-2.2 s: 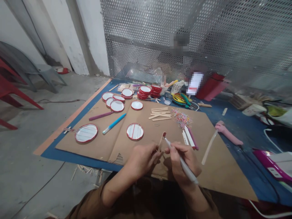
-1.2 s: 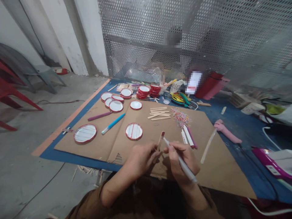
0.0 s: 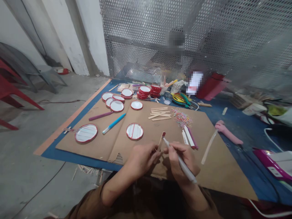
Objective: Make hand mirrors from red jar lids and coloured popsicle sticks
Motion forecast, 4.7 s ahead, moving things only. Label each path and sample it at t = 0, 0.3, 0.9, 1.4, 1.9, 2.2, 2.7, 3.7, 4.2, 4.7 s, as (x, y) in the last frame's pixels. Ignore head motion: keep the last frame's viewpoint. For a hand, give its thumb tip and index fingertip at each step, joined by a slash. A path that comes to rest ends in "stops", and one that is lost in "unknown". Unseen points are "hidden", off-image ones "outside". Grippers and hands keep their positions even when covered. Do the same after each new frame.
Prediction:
red-tipped wooden popsicle stick: (160, 144) (160, 143) (160, 143) (160, 143) (159, 144) (159, 144) (160, 143) (159, 143) (156, 140) (154, 135)
white marker pen: (180, 161) (181, 161) (181, 161) (181, 161) (181, 160) (180, 161) (181, 161) (178, 159) (181, 160) (177, 148)
left hand: (158, 153)/(156, 157) (158, 153)/(155, 157) (158, 152)/(155, 156) (157, 153)/(155, 156) (158, 153)/(156, 156) (159, 152)/(155, 158) (159, 152)/(156, 156) (159, 151)/(159, 153) (156, 146)/(154, 151) (159, 138)/(155, 142)
right hand: (169, 148)/(168, 145) (171, 148)/(169, 145) (171, 148)/(169, 145) (170, 147)/(169, 145) (171, 147)/(169, 145) (170, 148)/(169, 145) (170, 148)/(169, 145) (169, 148)/(168, 144) (170, 147)/(170, 143) (167, 140)/(167, 138)

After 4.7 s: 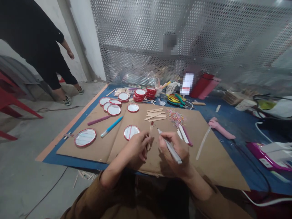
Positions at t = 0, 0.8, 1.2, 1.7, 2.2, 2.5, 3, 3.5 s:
white marker pen: (169, 146) (163, 144) (164, 144) (163, 144) (164, 144) (164, 144) (163, 144) (166, 145)

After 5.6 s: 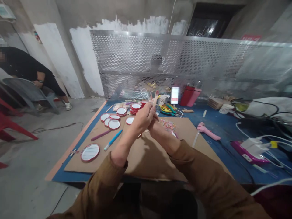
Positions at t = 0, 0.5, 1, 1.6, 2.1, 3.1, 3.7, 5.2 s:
red-tipped wooden popsicle stick: (155, 102) (163, 127) (159, 134) (157, 131) stops
white marker pen: hidden hidden (179, 133) (166, 133) (193, 131) (171, 135) (166, 133) (166, 133)
left hand: (155, 109)/(154, 114) (163, 128)/(163, 133) (161, 137)/(158, 141) (159, 133)/(157, 136) (157, 133)/(156, 136) (159, 134)/(156, 137) stops

